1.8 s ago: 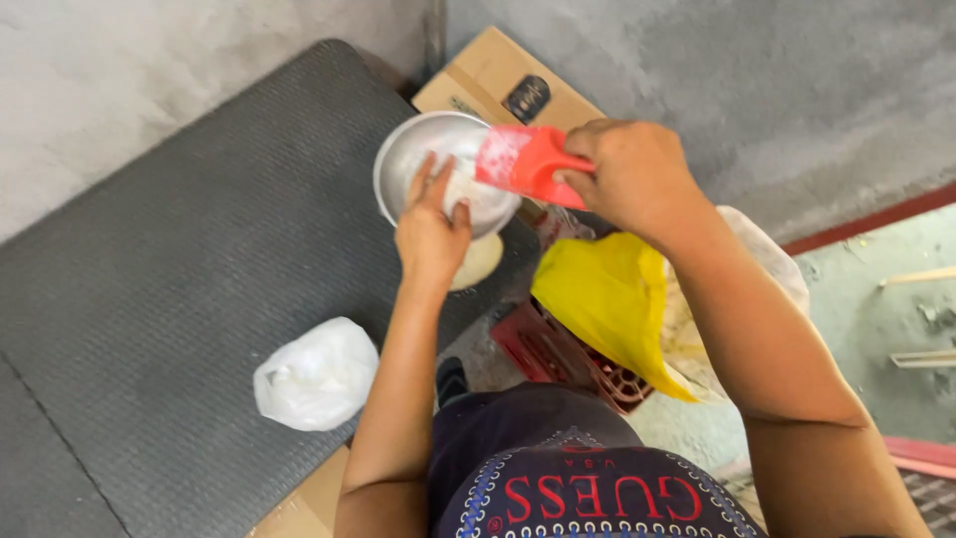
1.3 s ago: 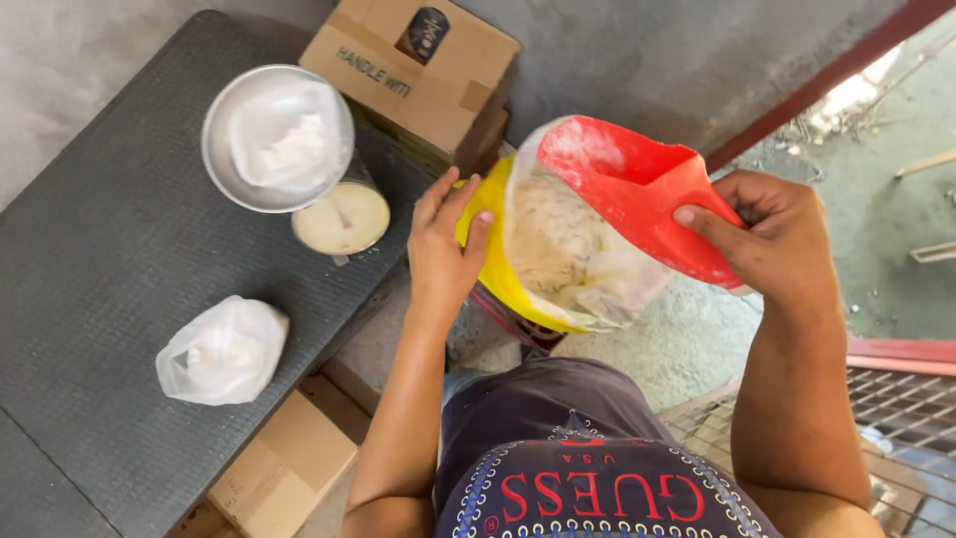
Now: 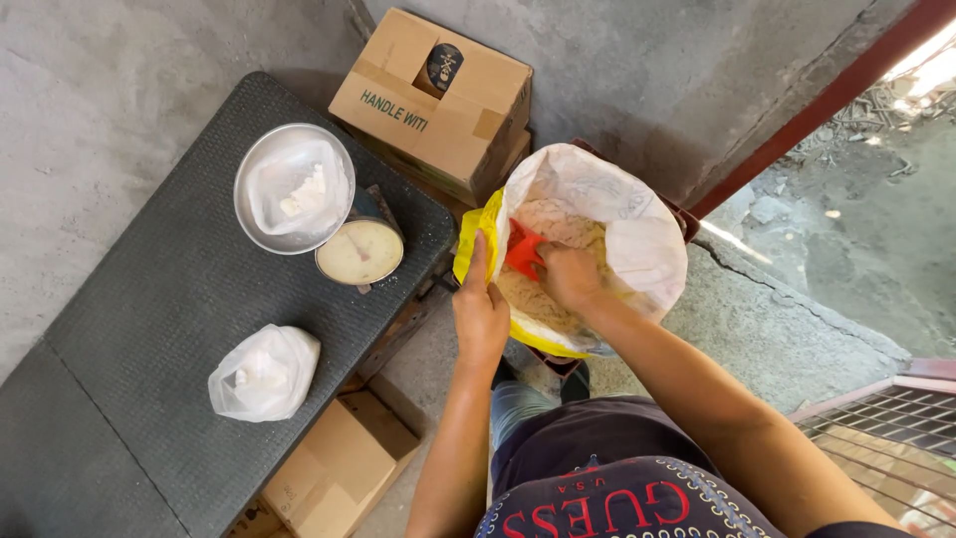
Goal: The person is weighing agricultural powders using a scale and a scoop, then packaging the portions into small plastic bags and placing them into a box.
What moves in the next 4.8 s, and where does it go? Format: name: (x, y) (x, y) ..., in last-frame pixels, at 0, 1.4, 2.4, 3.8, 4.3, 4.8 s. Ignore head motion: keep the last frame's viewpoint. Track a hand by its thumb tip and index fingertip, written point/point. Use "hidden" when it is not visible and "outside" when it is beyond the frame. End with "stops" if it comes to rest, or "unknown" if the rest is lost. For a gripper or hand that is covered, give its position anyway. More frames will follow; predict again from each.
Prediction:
red plastic scoop: (523, 250) (294, 200) (274, 192) (561, 263) (546, 264) (571, 275)
small clear plastic bag of white powder: (296, 188) (279, 200) (292, 189) stops
left hand: (489, 285)/(475, 230) (264, 246)/(233, 222) (248, 244)/(213, 218) (479, 301)/(460, 250) (481, 303)/(464, 247) (492, 295)/(467, 248)
right hand: (532, 268)/(542, 258) (311, 196)/(332, 178) (301, 199)/(313, 183) (580, 275)/(583, 271) (555, 280)/(565, 270) (596, 291)/(606, 279)

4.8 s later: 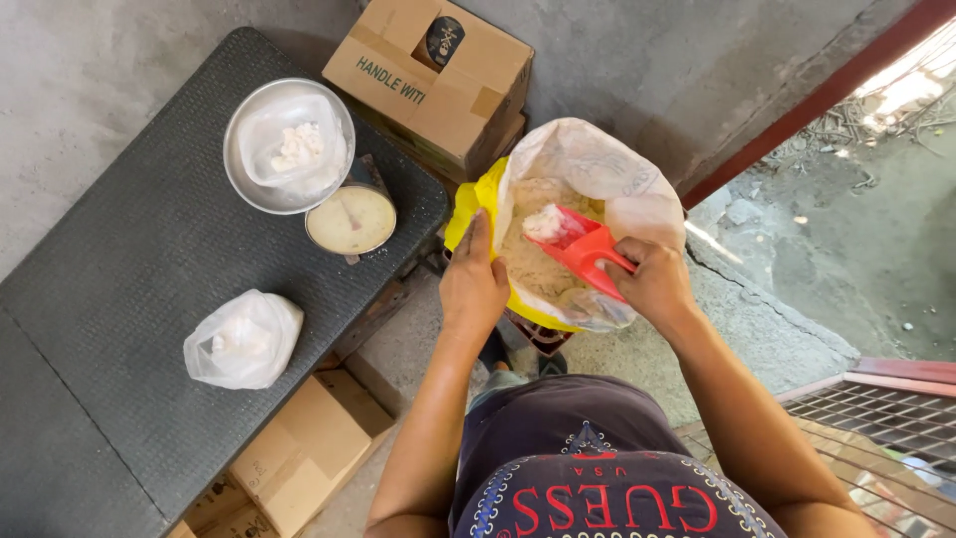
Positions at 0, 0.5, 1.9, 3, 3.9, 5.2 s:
red plastic scoop: (580, 247) (600, 248) (217, 154) (413, 154) (562, 217) (581, 238)
small clear plastic bag of white powder: (291, 145) (291, 145) (263, 147) (287, 144) stops
left hand: (500, 262)/(478, 211) (509, 282)/(486, 232) (246, 186)/(231, 155) (327, 203)/(271, 157) (482, 232)/(468, 202) (499, 249)/(475, 208)
right hand: (604, 264)/(614, 253) (632, 268)/(643, 258) (237, 139)/(236, 130) (451, 169)/(470, 161) (584, 227)/(587, 223) (610, 257)/(618, 247)

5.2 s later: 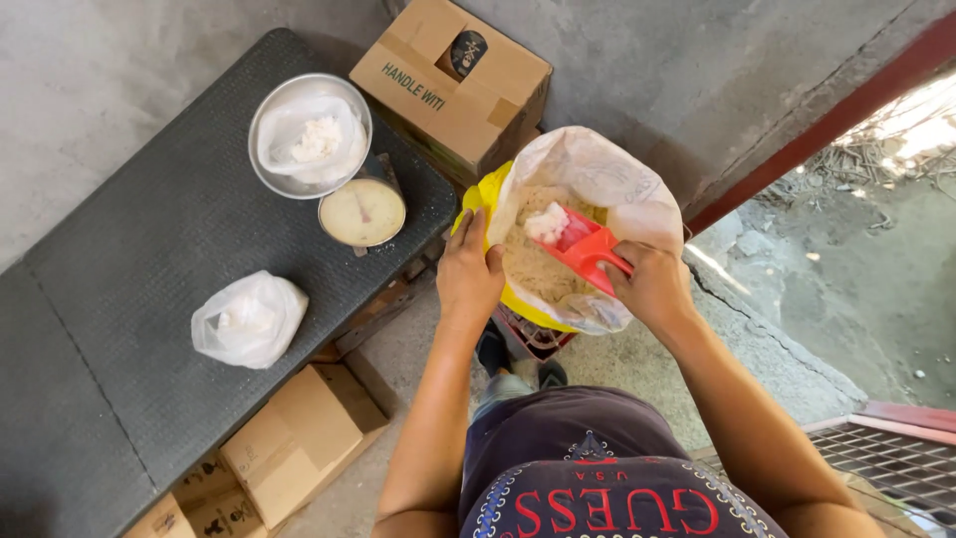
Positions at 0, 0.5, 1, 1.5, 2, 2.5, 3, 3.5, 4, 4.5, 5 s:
red plastic scoop: (580, 245) (589, 246) (520, 223) (285, 128) (260, 119) (340, 135) (572, 217) (563, 267) (549, 260) (542, 254) (548, 224)
small clear plastic bag of white powder: (312, 139) (312, 139) (312, 139) (288, 141) (301, 137) (294, 132) stops
left hand: (499, 249)/(480, 208) (505, 279)/(484, 241) (414, 257)/(386, 220) (266, 190)/(233, 161) (275, 172)/(258, 147) (261, 173)/(215, 131) (439, 217)/(420, 179) (478, 275)/(459, 205) (485, 276)/(470, 208) (483, 271)/(468, 208) (436, 229)/(404, 167)
right hand: (605, 265)/(614, 257) (620, 266)/(629, 254) (560, 238)/(569, 220) (316, 129)/(315, 105) (286, 112)/(289, 108) (365, 150)/(384, 137) (610, 231)/(623, 227) (569, 279)/(592, 273) (555, 274)/(576, 272) (552, 268)/(567, 262) (577, 234)/(592, 227)

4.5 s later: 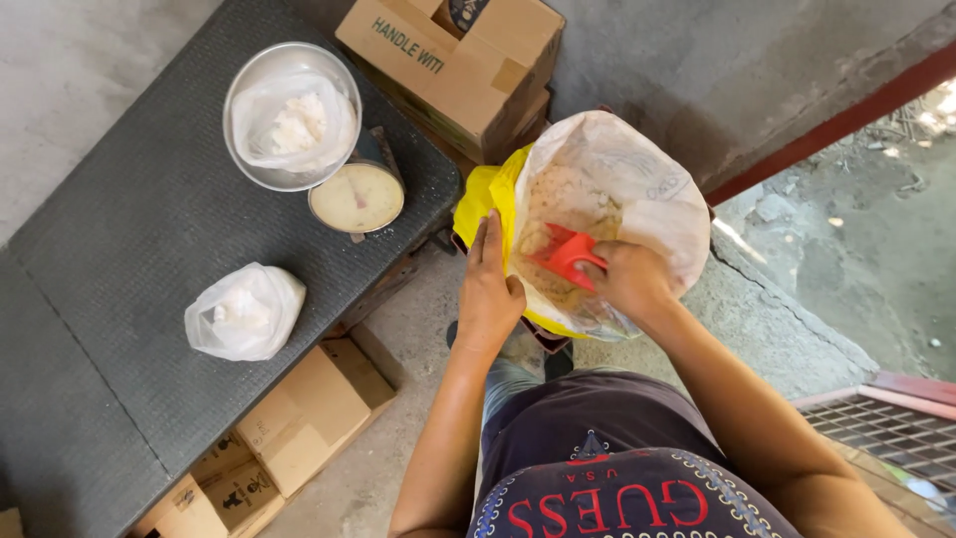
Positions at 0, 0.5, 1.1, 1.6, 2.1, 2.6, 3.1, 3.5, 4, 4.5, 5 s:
red plastic scoop: (568, 254) (584, 235) (293, 121) (247, 126) (247, 103) (293, 125) (579, 214) (618, 256) (577, 231) (574, 219) (600, 236)
small clear plastic bag of white powder: (293, 123) (293, 123) (293, 123) (275, 131) (298, 122) (314, 115) stops
left hand: (507, 280)/(490, 212) (459, 242)/(423, 177) (241, 193)/(181, 153) (261, 174)/(238, 139) (252, 172)/(236, 136) (236, 174)/(186, 124) (447, 229)/(421, 172) (525, 264)/(516, 218) (520, 254)/(524, 216) (520, 249)/(532, 213) (513, 254)/(514, 208)
right hand: (579, 270)/(594, 263) (617, 249)/(633, 240) (297, 128)/(321, 100) (245, 131)/(257, 119) (248, 110)/(259, 96) (298, 141)/(320, 118) (612, 246)/(638, 244) (637, 272)/(661, 271) (590, 245)/(606, 237) (582, 233)/(596, 228) (619, 263)/(637, 257)

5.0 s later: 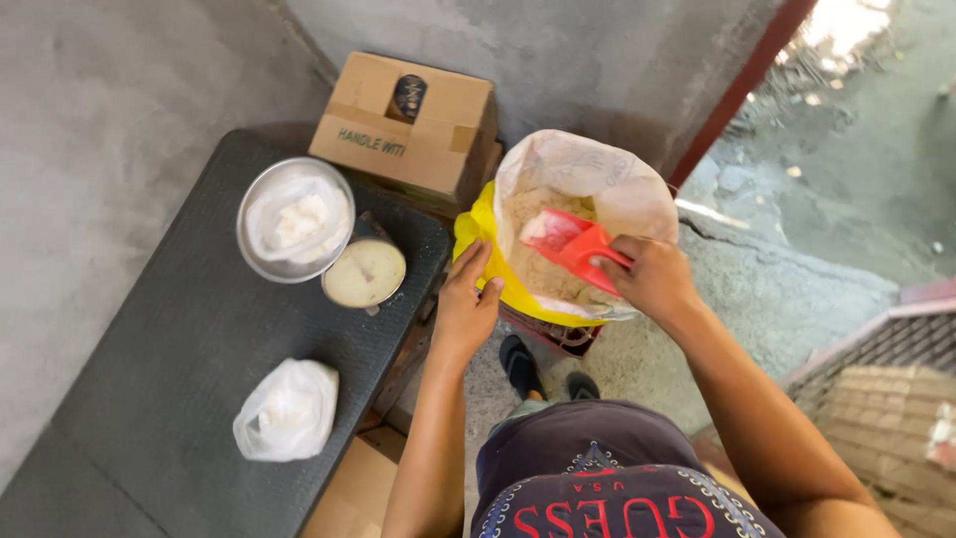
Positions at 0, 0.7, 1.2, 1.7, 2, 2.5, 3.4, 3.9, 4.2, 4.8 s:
red plastic scoop: (572, 245) (331, 219) (246, 206) (390, 197) (548, 225) (528, 273) stops
small clear plastic bag of white powder: (299, 220) (283, 214) (284, 213) (283, 214) (283, 214) (283, 214) (236, 210) (247, 171) (262, 189) (257, 238)
left hand: (498, 280)/(487, 240) (277, 276)/(239, 250) (258, 255)/(238, 234) (251, 262)/(211, 234) (468, 277)/(450, 230) (390, 288)/(355, 250) (151, 239)/(143, 231) (135, 202)/(126, 192) (233, 230)/(162, 205) (296, 212)/(285, 195)
right hand: (593, 263)/(608, 254) (351, 225)/(367, 197) (261, 207)/(267, 201) (408, 208)/(426, 206) (560, 233)/(574, 236) (466, 260)/(466, 239) (186, 122)/(168, 121) (263, 251)/(241, 207) (200, 186)/(209, 175) (194, 233)/(168, 215)

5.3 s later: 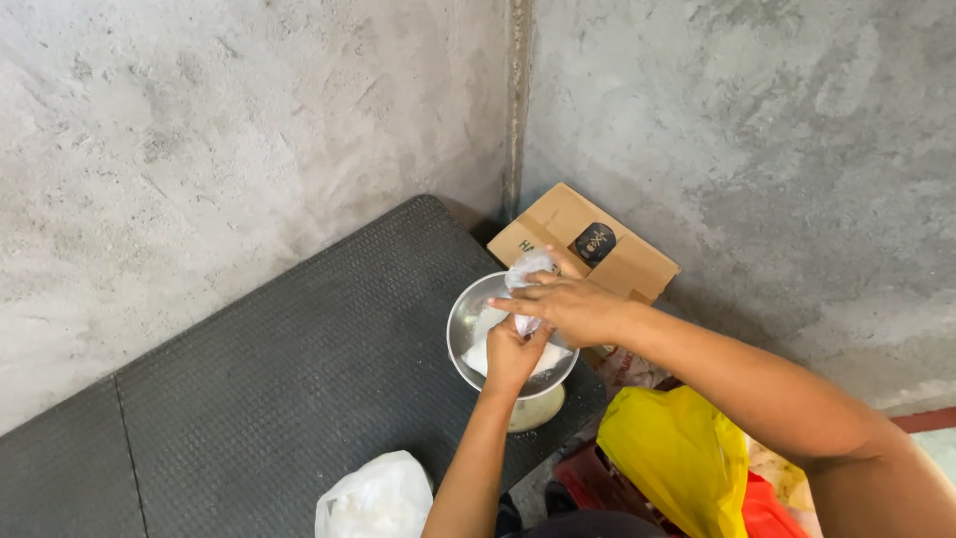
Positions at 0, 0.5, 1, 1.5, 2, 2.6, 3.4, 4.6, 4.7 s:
small clear plastic bag of white powder: (511, 321) (527, 343) (529, 342) (545, 341) (604, 335) (529, 342) stops
left hand: (551, 324)/(536, 322) (537, 317)/(535, 325) (543, 316)/(540, 323) (545, 327)/(541, 322) (570, 322)/(580, 316) (523, 313)/(526, 305) (511, 316)/(510, 315) (522, 323)/(520, 317) (519, 319)/(518, 314)
right hand: (560, 322)/(494, 310) (573, 316)/(571, 316) (549, 324)/(539, 324) (595, 319)/(587, 328) (538, 330)/(529, 325) (539, 307)/(528, 305) (518, 320)/(515, 316) (533, 295)/(533, 298) (534, 306)/(534, 306)

